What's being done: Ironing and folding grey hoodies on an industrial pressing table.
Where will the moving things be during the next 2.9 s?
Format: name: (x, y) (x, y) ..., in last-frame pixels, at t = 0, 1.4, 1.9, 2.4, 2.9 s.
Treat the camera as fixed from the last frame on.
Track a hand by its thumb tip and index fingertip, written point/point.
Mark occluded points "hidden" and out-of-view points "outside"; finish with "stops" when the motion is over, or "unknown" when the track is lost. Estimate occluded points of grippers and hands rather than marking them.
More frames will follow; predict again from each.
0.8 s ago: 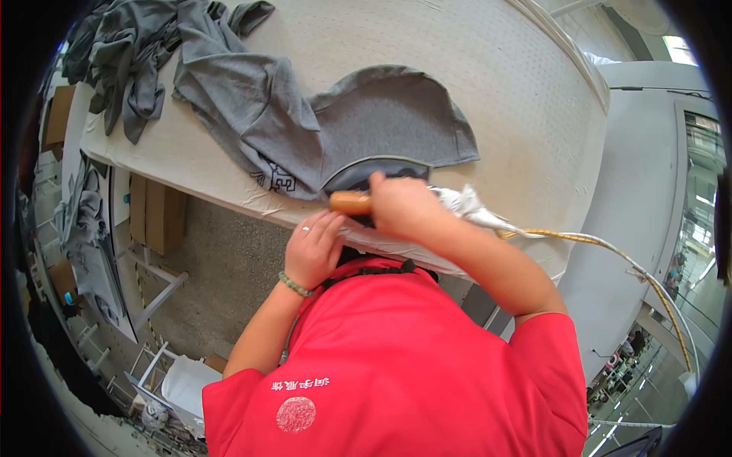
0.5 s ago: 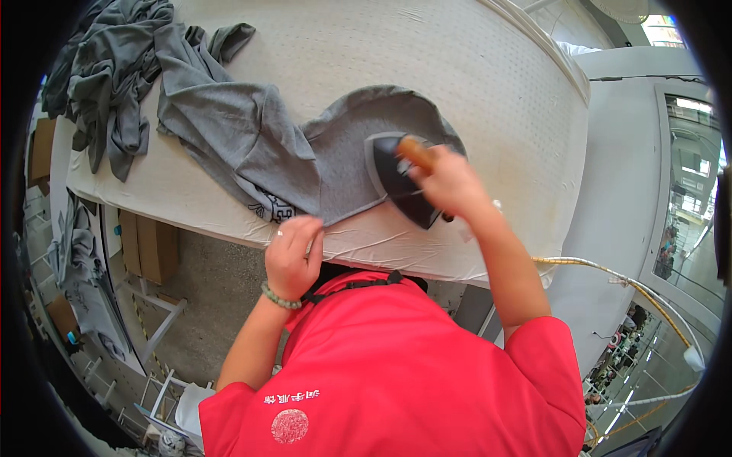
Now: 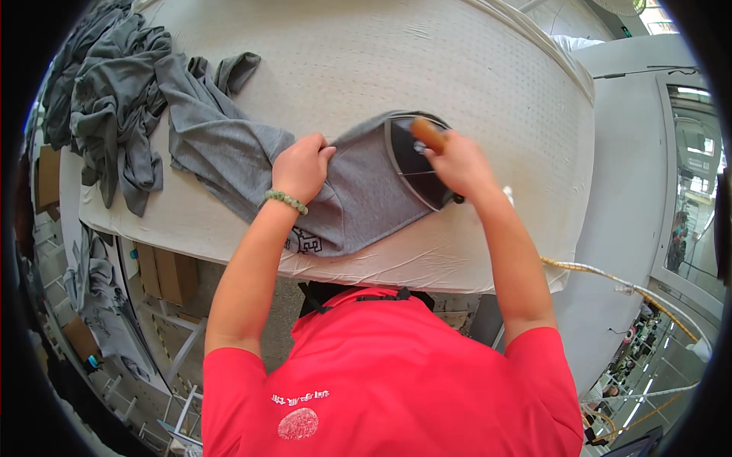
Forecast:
black steam iron with wooden handle: (421, 160) (395, 227) (315, 181) (525, 199) (570, 230)
grey hoodie with black lettering: (274, 166) (253, 176) (244, 167) (231, 182) hidden
left hand: (326, 151)/(320, 150) (251, 284)/(244, 270) (258, 285)/(258, 272) (331, 136)/(351, 129) unknown
right hand: (429, 155)/(439, 151) (402, 237)/(407, 205) (325, 170)/(334, 157) (534, 194)/(541, 188) (528, 147)/(574, 121)

